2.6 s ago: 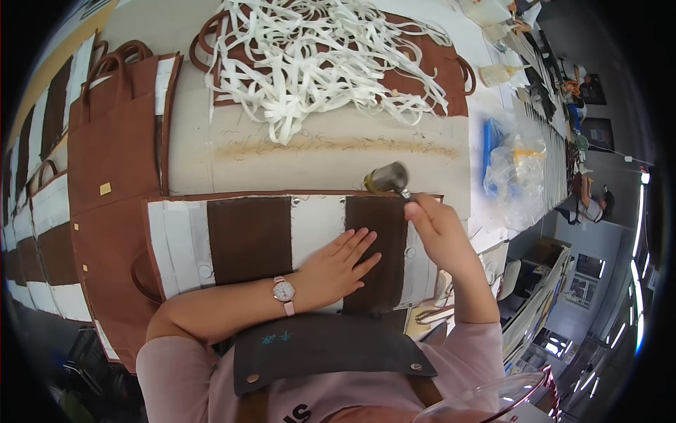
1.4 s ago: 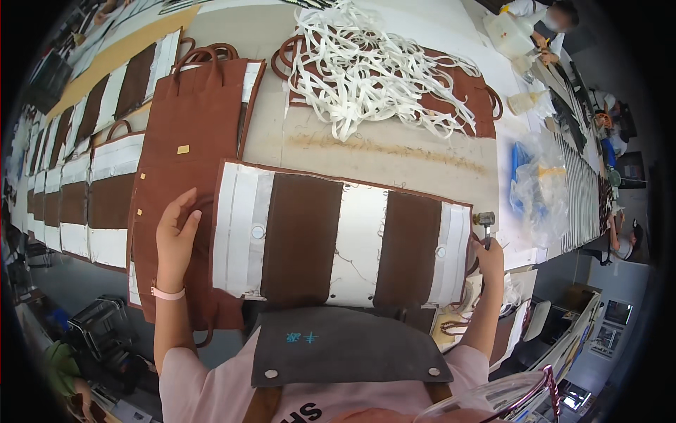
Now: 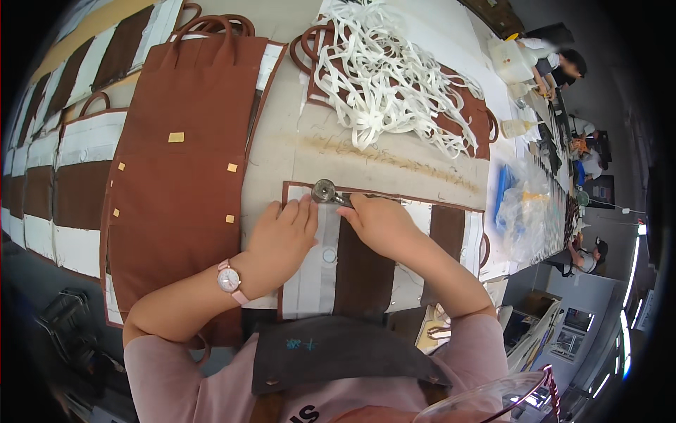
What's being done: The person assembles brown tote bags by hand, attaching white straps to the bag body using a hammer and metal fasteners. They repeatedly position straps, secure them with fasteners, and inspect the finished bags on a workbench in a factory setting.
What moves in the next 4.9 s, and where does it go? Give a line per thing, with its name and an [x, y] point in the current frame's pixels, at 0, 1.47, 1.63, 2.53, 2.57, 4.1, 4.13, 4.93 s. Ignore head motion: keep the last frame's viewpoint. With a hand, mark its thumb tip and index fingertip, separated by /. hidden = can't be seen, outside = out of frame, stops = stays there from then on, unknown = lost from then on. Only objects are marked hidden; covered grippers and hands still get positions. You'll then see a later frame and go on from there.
brown tote bag panel with white-striped lining: [393, 264] [386, 249] [392, 256] [367, 250] [368, 251] [368, 254] [373, 254] [492, 212]
metal hammer with dark handle: [340, 198] [460, 326] [453, 334] hidden hidden [442, 335] stops
left hand: [308, 244]/[312, 207] [298, 170]/[297, 159] [306, 175]/[299, 167] [259, 219]/[257, 209] [255, 217]/[253, 208] [210, 239]/[210, 214] [206, 236]/[206, 211] [327, 206]/[333, 198]
right hand: [344, 206]/[362, 209] [451, 334]/[455, 329] [444, 344]/[450, 338] [467, 194]/[461, 203] [469, 197]/[461, 205] [296, 302]/[285, 280] [301, 302]/[289, 279] [555, 281]/[563, 257]

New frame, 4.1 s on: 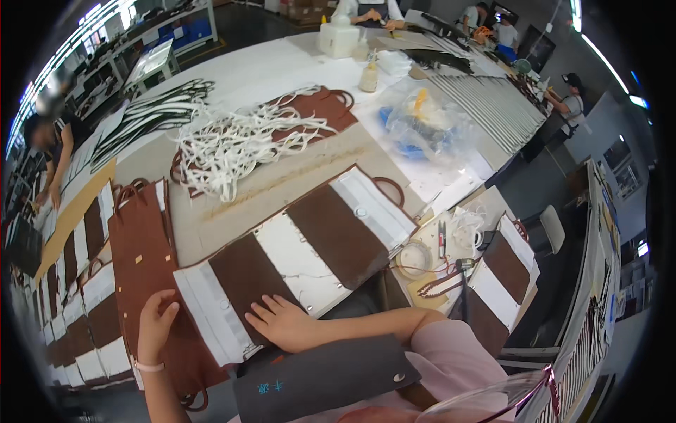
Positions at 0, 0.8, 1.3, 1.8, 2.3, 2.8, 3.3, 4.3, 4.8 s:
brown tote bag panel with white-striped lining: [296, 261] [306, 152] [287, 247] [268, 270] [311, 244] [303, 243] [304, 246] [307, 244] [301, 251]
left hand: [174, 306]/[171, 291] [235, 249]/[246, 243] [159, 273]/[160, 263] [160, 298]/[161, 290] [196, 281]/[201, 268] [271, 267]/[256, 233] [238, 268]/[206, 244] [204, 252]/[200, 246] [192, 252]/[191, 253]
right hand: [269, 330]/[243, 314] [400, 121]/[378, 99] [390, 216]/[403, 190] [376, 192]/[381, 183] [423, 174]/[425, 167] [284, 238]/[284, 204] [301, 240]/[311, 201] [377, 164]/[388, 162] [390, 165]/[393, 172]

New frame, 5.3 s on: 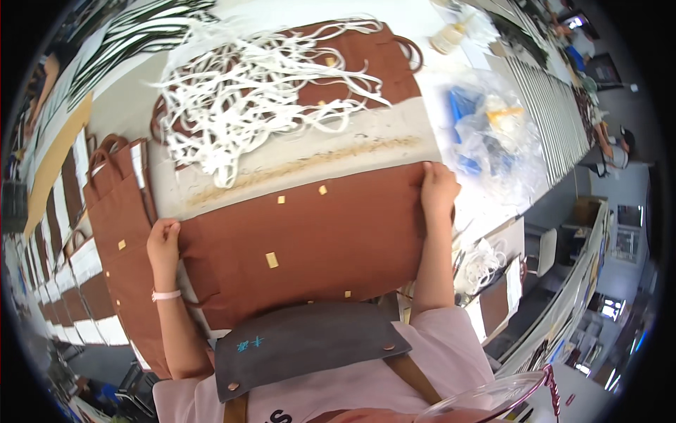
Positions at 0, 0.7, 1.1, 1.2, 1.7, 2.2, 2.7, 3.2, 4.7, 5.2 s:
brown tote bag panel with white-striped lining: [304, 245] [302, 245] [304, 243] [304, 243] [301, 243] [300, 247] [302, 246] [304, 246] [279, 242] [277, 219]
left hand: [175, 225]/[174, 225] [167, 225]/[169, 226] [169, 224]/[171, 226] [170, 224]/[172, 225] [176, 243]/[169, 221] [172, 270]/[172, 250] [174, 270]/[168, 251] [162, 269]/[156, 251] [91, 275]/[84, 274] [128, 266]/[135, 264]
right hand: [425, 163]/[427, 169] [387, 187]/[404, 167] [397, 183]/[410, 167] [399, 182]/[411, 167] [338, 205]/[348, 173] [375, 189]/[399, 163] [439, 192]/[440, 185] [446, 190]/[447, 182] [468, 177]/[472, 170] [427, 197]/[422, 181]

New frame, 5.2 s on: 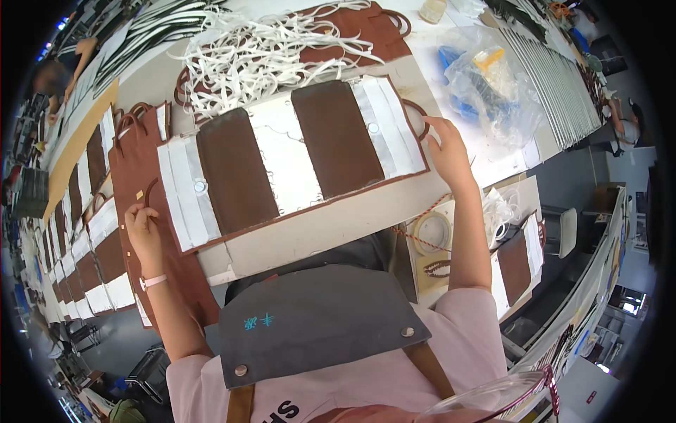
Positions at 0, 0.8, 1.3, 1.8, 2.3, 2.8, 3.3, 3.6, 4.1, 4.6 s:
brown tote bag panel with white-striped lining: [285, 157] [278, 176] [272, 168] stops
left hand: [144, 217]/[150, 214] [186, 214]/[187, 200] [323, 207]/[323, 200] [324, 209]/[322, 200] [326, 210]/[325, 200] [325, 211]/[324, 199] [322, 211]/[323, 202] [321, 215]/[323, 215] stops
right hand: [429, 139]/[422, 124] [344, 215]/[332, 206] [337, 213]/[333, 211] [339, 216]/[335, 213] [341, 219]/[338, 216] [337, 214]/[335, 213] [340, 213]/[341, 213] [337, 209]/[340, 209] stops

